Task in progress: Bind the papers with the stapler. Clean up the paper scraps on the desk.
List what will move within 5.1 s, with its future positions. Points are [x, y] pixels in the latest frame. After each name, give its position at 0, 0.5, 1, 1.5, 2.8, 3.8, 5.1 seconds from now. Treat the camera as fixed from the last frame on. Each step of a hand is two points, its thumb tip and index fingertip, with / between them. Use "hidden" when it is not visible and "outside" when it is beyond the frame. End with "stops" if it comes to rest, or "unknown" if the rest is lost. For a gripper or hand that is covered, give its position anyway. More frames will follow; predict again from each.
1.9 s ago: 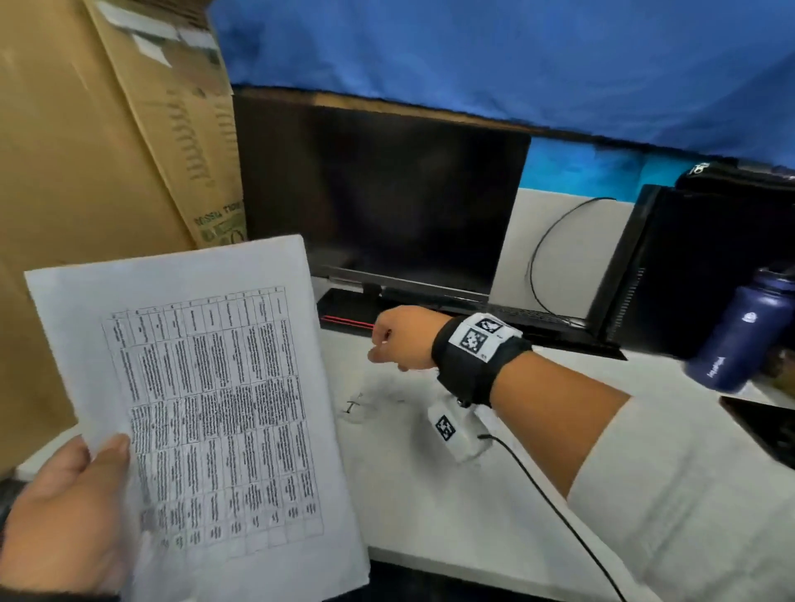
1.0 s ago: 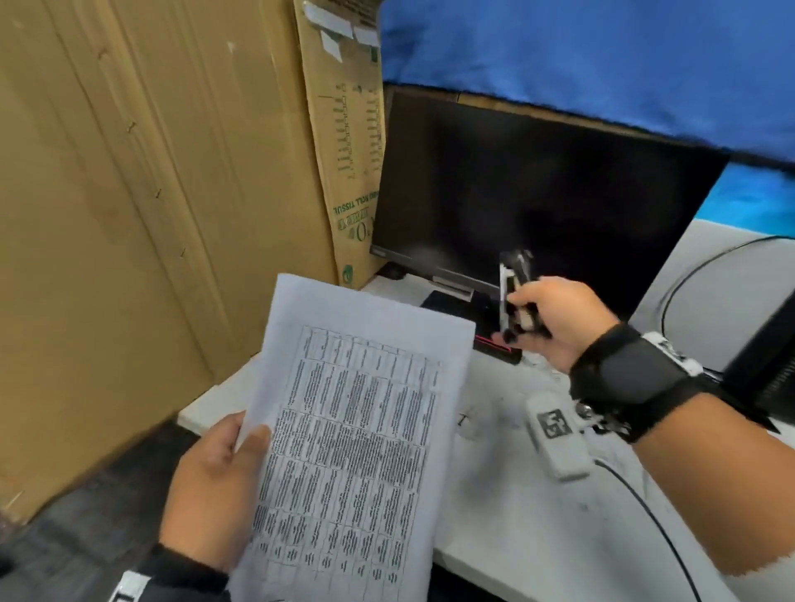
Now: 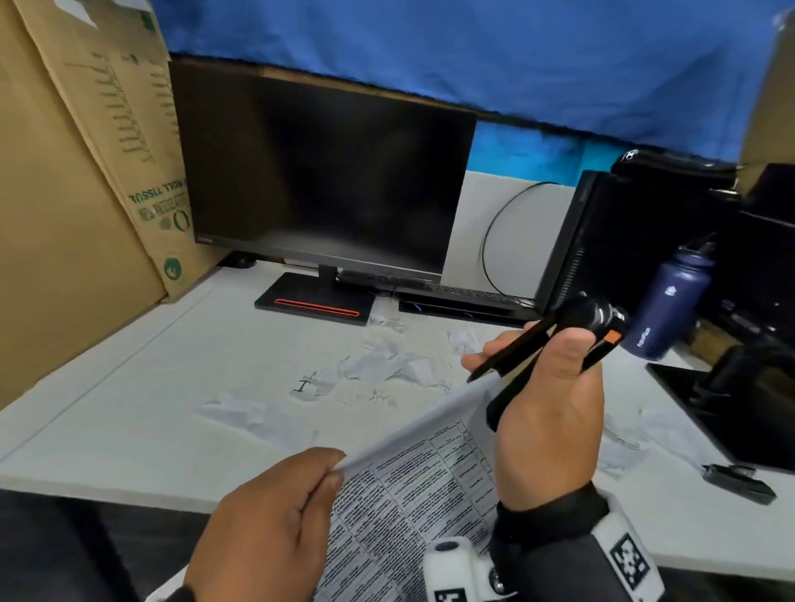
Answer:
printed paper sheets: [404, 509] [410, 508] [160, 323] [164, 357] [153, 371] stops
black stapler: [553, 354] [545, 325] [390, 378] [308, 386] [269, 365] stops
long creased paper scrap: [255, 418] [255, 418] [255, 418] [255, 418] [255, 418] [369, 419] hidden
curved printed paper scrap: hidden hidden [588, 406] [588, 406] [588, 406] [604, 410] [679, 346]
oblong printed paper scrap: hidden hidden [592, 457] [592, 457] [592, 457] [592, 457] [677, 365]
left hand: [340, 487]/[351, 475] [346, 494]/[357, 497] [56, 265]/[69, 284] [90, 305]/[82, 309] [211, 428]/[193, 385] [358, 410]/[374, 408] [329, 374]/[317, 360]
right hand: [597, 328]/[515, 332] [546, 298]/[508, 329] [360, 353]/[354, 370] [294, 362]/[292, 372] [348, 326]/[351, 336] [597, 417]/[589, 411] [671, 347]/[667, 338]

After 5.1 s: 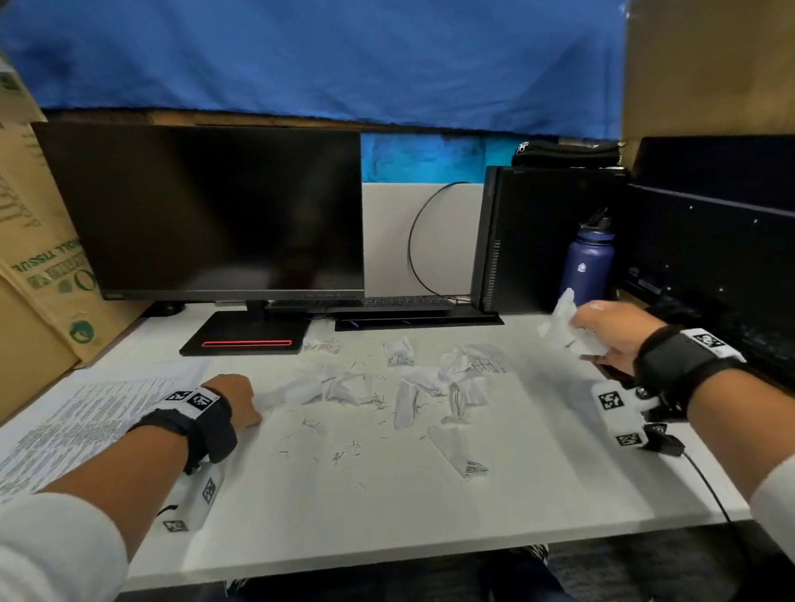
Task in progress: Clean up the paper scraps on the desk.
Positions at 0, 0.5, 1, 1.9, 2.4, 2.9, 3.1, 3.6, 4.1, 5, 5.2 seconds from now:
curved printed paper scrap: [565, 326] [552, 326] [539, 325] hidden hidden hidden hidden hidden hidden hidden hidden
oblong printed paper scrap: [581, 341] [567, 359] [554, 377] hidden hidden hidden hidden hidden hidden hidden hidden
left hand: [257, 413]/[245, 400] [262, 420]/[249, 407] [245, 375]/[240, 362] unknown

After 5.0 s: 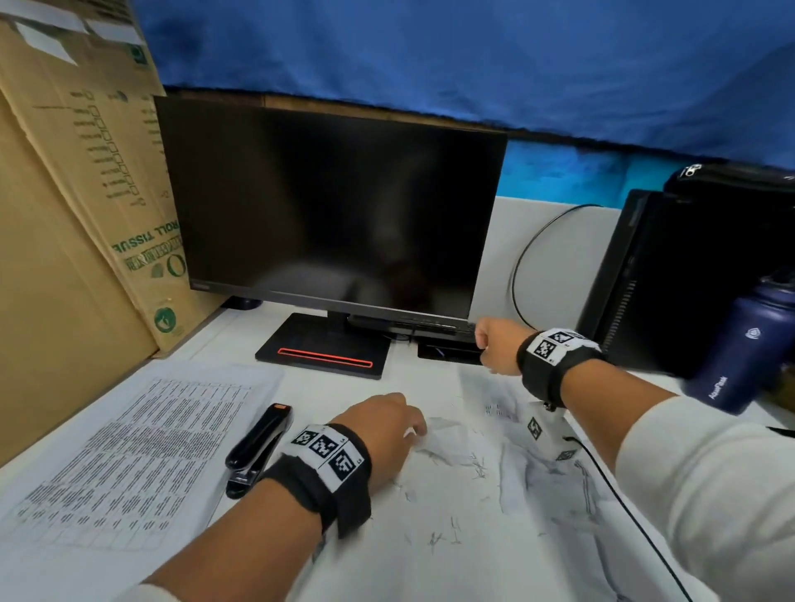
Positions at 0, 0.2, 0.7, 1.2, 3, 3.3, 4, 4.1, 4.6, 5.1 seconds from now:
folded white paper scrap: [447, 443] [447, 443] [421, 471] [388, 444] hidden hidden hidden hidden hidden hidden
wrinkled white paper scrap: [544, 457] [544, 457] [544, 457] [544, 457] [544, 457] [544, 457] [544, 457] [544, 457] [544, 457] [526, 455]
left hand: [413, 428]/[425, 428] [412, 459]/[450, 433] [420, 461]/[416, 453] [373, 448]/[373, 431] unknown
right hand: [488, 356]/[484, 352] [521, 370]/[510, 370] [496, 420]/[507, 405] [502, 398]/[507, 382] unknown

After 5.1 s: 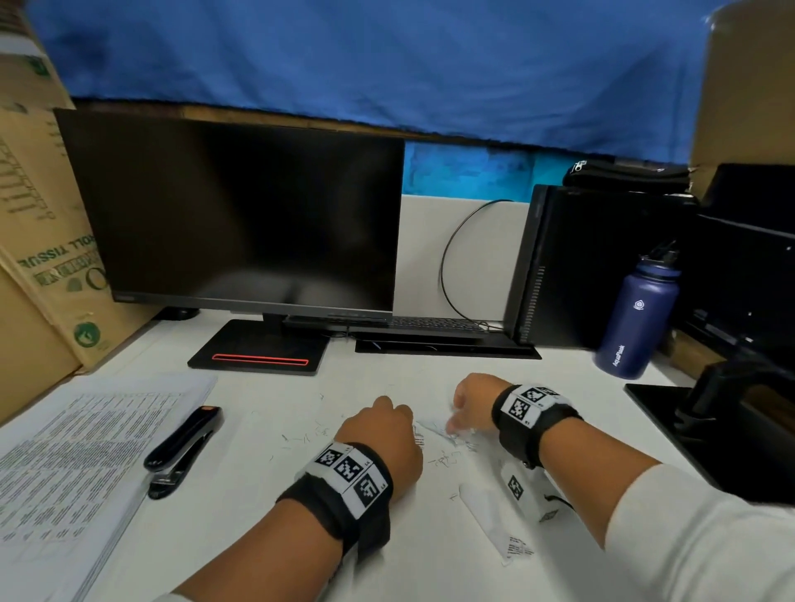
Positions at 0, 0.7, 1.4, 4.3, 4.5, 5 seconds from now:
wrinkled white paper scrap: [442, 429] [481, 361] [466, 348] hidden hidden hidden
long tapered paper scrap with printed tip: [493, 521] [487, 516] [474, 527] hidden hidden hidden
left hand: [406, 437]/[401, 422] [449, 478]/[466, 449] [457, 524]/[452, 511] outside [238, 514]/[199, 560] [243, 515]/[198, 555]
right hand: [451, 425]/[463, 414] [490, 370]/[488, 335] [475, 358]/[482, 336] outside [510, 407]/[506, 412] [514, 390]/[516, 392]

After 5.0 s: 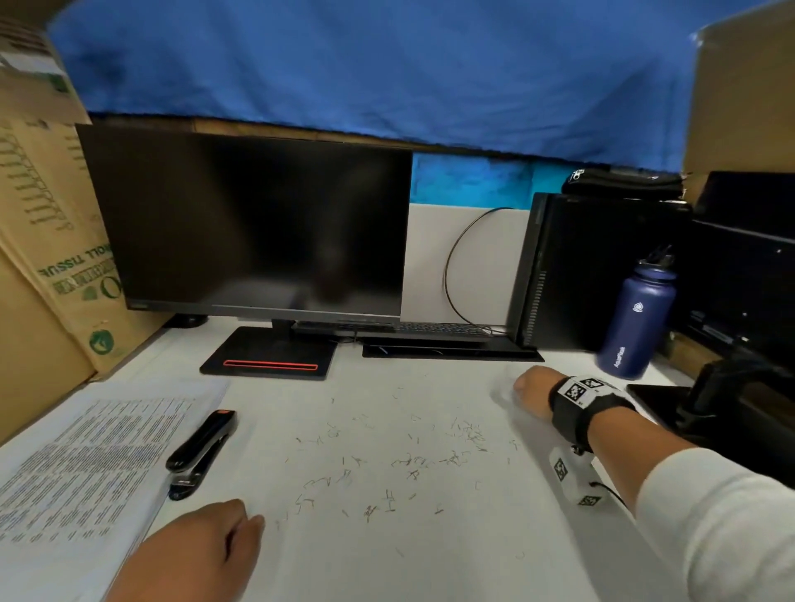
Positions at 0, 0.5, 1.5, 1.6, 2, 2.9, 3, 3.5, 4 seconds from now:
large printed paper scrap: [514, 392] [450, 377] hidden hidden hidden hidden hidden hidden hidden
right hand: [521, 390]/[522, 393] [486, 372]/[454, 344] unknown

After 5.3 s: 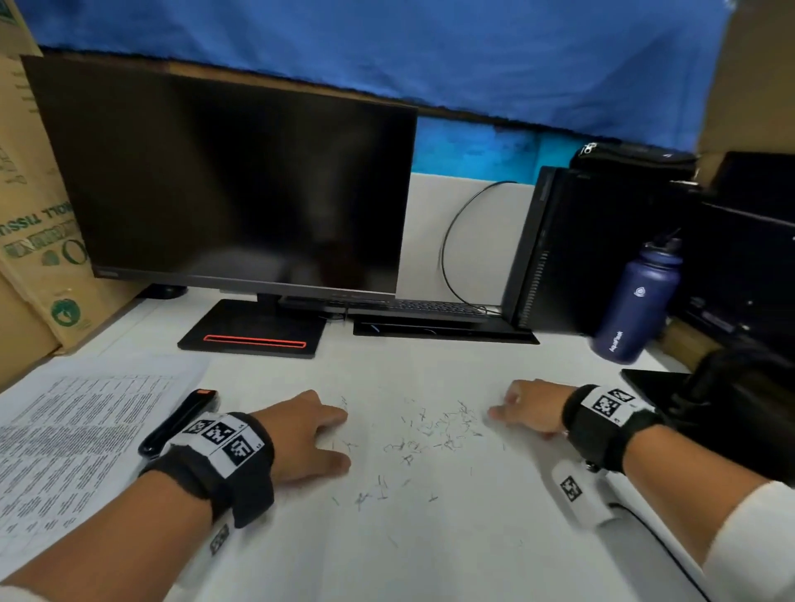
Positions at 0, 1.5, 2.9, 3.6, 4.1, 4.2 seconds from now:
pinch of loose staples: hidden [312, 414] hidden outside hidden hidden
left hand: [355, 463]/[340, 433] [304, 422]/[324, 428] [295, 422]/[297, 419] outside outside outside
right hand: [487, 413]/[518, 421] [446, 417]/[456, 404] [424, 412]/[427, 408] outside outside outside

